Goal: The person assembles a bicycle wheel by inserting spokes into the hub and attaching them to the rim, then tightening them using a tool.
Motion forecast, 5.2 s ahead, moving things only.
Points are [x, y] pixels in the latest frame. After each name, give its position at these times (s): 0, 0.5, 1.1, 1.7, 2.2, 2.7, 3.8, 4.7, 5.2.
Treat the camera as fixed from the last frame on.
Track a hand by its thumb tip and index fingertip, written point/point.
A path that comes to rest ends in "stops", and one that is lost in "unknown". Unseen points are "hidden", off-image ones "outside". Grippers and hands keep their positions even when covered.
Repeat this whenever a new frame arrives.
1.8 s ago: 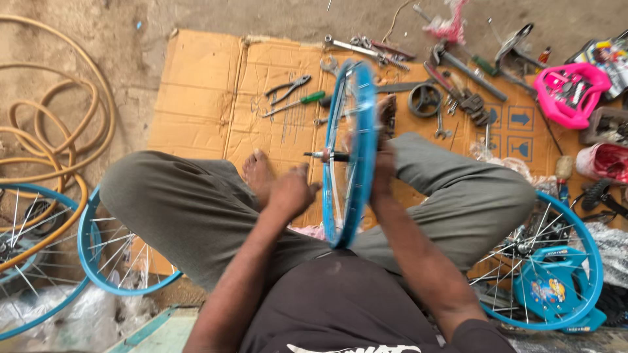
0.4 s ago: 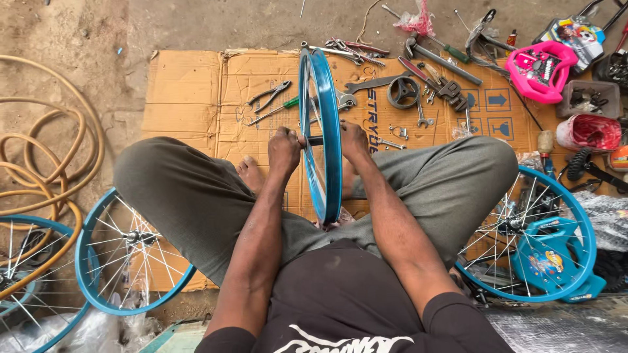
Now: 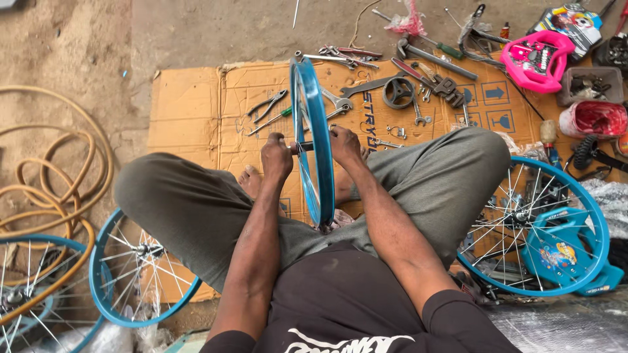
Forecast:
blue spoked bicycle wheel: [312, 145] [308, 143] [306, 145] [295, 154] [307, 115] [576, 164] [571, 217] [573, 224] [573, 224]
round metal spoke wrench: hidden hidden hidden hidden hidden hidden hidden [369, 116] [361, 105]
left hand: [280, 136]/[282, 136] [278, 135]/[280, 134] [282, 136]/[277, 135] [275, 111]/[280, 114] [283, 128]/[287, 116] [289, 128]/[286, 122] [335, 243]/[335, 241] [344, 251]/[342, 251] [321, 190]/[312, 166]
right hand: [325, 130]/[332, 139] [323, 125]/[332, 141] [322, 124]/[332, 142] [313, 156]/[316, 161] [339, 139]/[335, 144] [565, 183]/[569, 186] [526, 169]/[538, 169] [369, 128]/[366, 118] [361, 111]/[365, 118]

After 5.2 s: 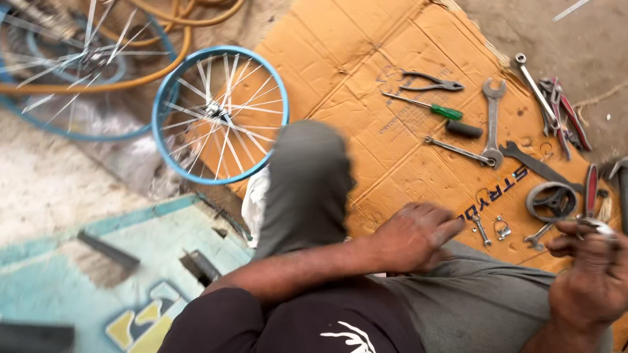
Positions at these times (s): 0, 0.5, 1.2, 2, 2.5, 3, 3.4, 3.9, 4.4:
blue spoked bicycle wheel: [220, 115] [220, 115] [222, 105] [527, 294] [473, 285] [499, 305] [527, 344] outside outside
round metal spoke wrench: [595, 228] outside [571, 330] outside outside outside outside outside outside
left hand: [442, 250]/[462, 223] [223, 126]/[197, 118] [241, 140]/[240, 154] outside/[436, 341] [337, 252]/[328, 234] [404, 277]/[393, 242] [456, 297]/[459, 244] [450, 276]/[446, 257] [486, 294]/[477, 288]
right hand: [590, 238]/[576, 240] outside/[620, 281] [569, 343]/[561, 322] outside outside outside outside outside outside

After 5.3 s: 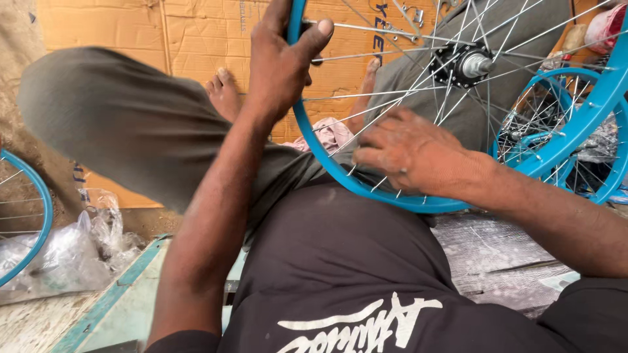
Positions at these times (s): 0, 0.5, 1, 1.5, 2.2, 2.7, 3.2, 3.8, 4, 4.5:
blue spoked bicycle wheel: [459, 65] [472, 51] [473, 55] [475, 59] [476, 60] [478, 69] stops
round metal spoke wrench: [406, 157] [358, 156] [359, 150] [356, 152] stops
left hand: [329, 24]/[317, 14] [328, 24]/outside [328, 26]/outside [332, 27]/outside [336, 27]/outside [336, 28]/outside [332, 30]/outside [336, 33]/outside [338, 29]/outside [343, 27]/[334, 6]
right hand: [379, 164]/[360, 152] [366, 169]/[353, 148] [368, 167]/[365, 158] [377, 166]/[371, 156] [367, 161]/[357, 141] [365, 153]/[363, 143] [373, 155]/[365, 141] [374, 170]/[370, 160] [368, 149]/[362, 137] [370, 148]/[363, 133]

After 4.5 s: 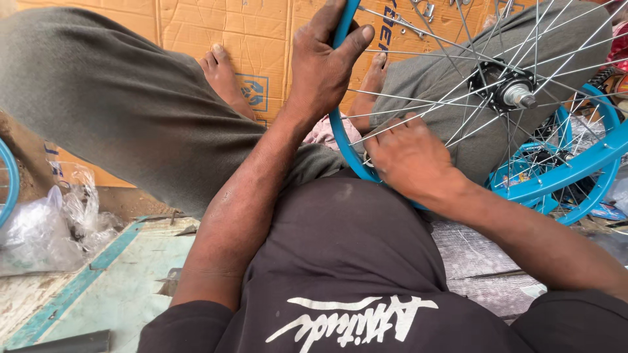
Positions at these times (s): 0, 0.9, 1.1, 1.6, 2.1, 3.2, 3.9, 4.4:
blue spoked bicycle wheel: [500, 86] [503, 86] [502, 84] [504, 86] [495, 98] [496, 95] [497, 104] [498, 98]
round metal spoke wrench: [369, 160] [374, 159] [370, 160] [364, 159] [356, 159] hidden [365, 164] [367, 163]
left hand: [371, 28]/[364, 4] [369, 30]/outside [368, 30]/outside [369, 30]/outside [378, 18]/outside [373, 20]/outside [373, 25]/outside [374, 23]/outside
right hand: [380, 154]/[374, 138] [379, 177]/[365, 147] [380, 158]/[377, 149] [385, 149]/[381, 132] [373, 165]/[361, 156] [377, 181]/[364, 151] [382, 185]/[370, 177] [376, 180]/[362, 146]

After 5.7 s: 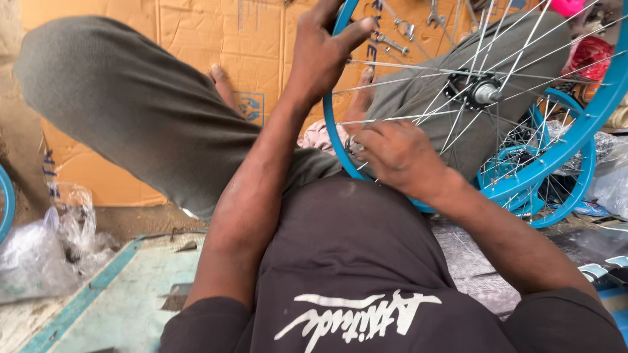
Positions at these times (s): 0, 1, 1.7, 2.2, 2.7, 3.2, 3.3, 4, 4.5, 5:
blue spoked bicycle wheel: [475, 88] [484, 77] [481, 80] [487, 83] [476, 91] [475, 89] [474, 89] [471, 90] [479, 96] [460, 77]
left hand: [373, 27]/[362, 10] [357, 30]/outside [363, 28]/outside [359, 55]/[342, 20] [365, 30]/outside [371, 35]/outside [372, 33]/[364, 1] [372, 38]/outside [327, 42]/[329, 27] [327, 82]/[322, 77]
right hand: [366, 156]/[357, 146] [375, 162]/[373, 146] [371, 162]/[366, 141] [401, 147]/[395, 131] [371, 173]/[368, 167] [368, 177]/[371, 165] [371, 148]/[368, 139] [360, 161]/[362, 153] [360, 169]/[365, 164] [346, 146]/[344, 141]

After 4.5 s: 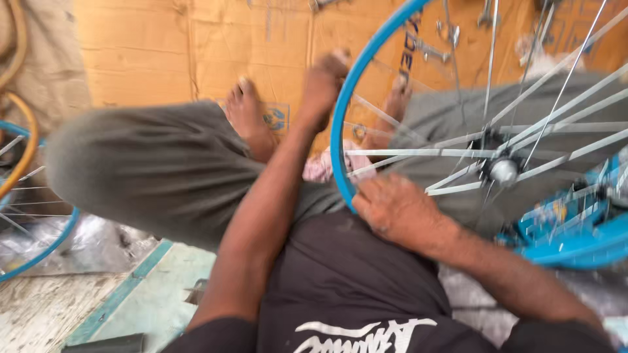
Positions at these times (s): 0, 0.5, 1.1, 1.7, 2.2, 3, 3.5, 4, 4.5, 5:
blue spoked bicycle wheel: [496, 157] [484, 122] [474, 95] [527, 122] [537, 143] [519, 140] [511, 140] [511, 141] [504, 141] [505, 143]
round metal spoke wrench: hidden hidden hidden [402, 135] [401, 145] [394, 187] [388, 192] [383, 196] [399, 192] [381, 197]
left hand: [345, 73]/[350, 56] [350, 99]/[345, 93] outside [399, 158]/[397, 152] [369, 103]/[348, 44] [392, 93]/[378, 56] [397, 76]/[384, 37] [400, 80]/[387, 38] [396, 79]/[388, 42] [401, 78]/[392, 43]
right hand: [364, 214]/[369, 210] [356, 180]/[355, 176] [361, 149]/[358, 145] [396, 159]/[385, 147] [404, 149]/[394, 148] [397, 192]/[390, 174] [399, 199]/[382, 185] [392, 199]/[380, 182] [393, 214]/[401, 203] [390, 204]/[384, 183]

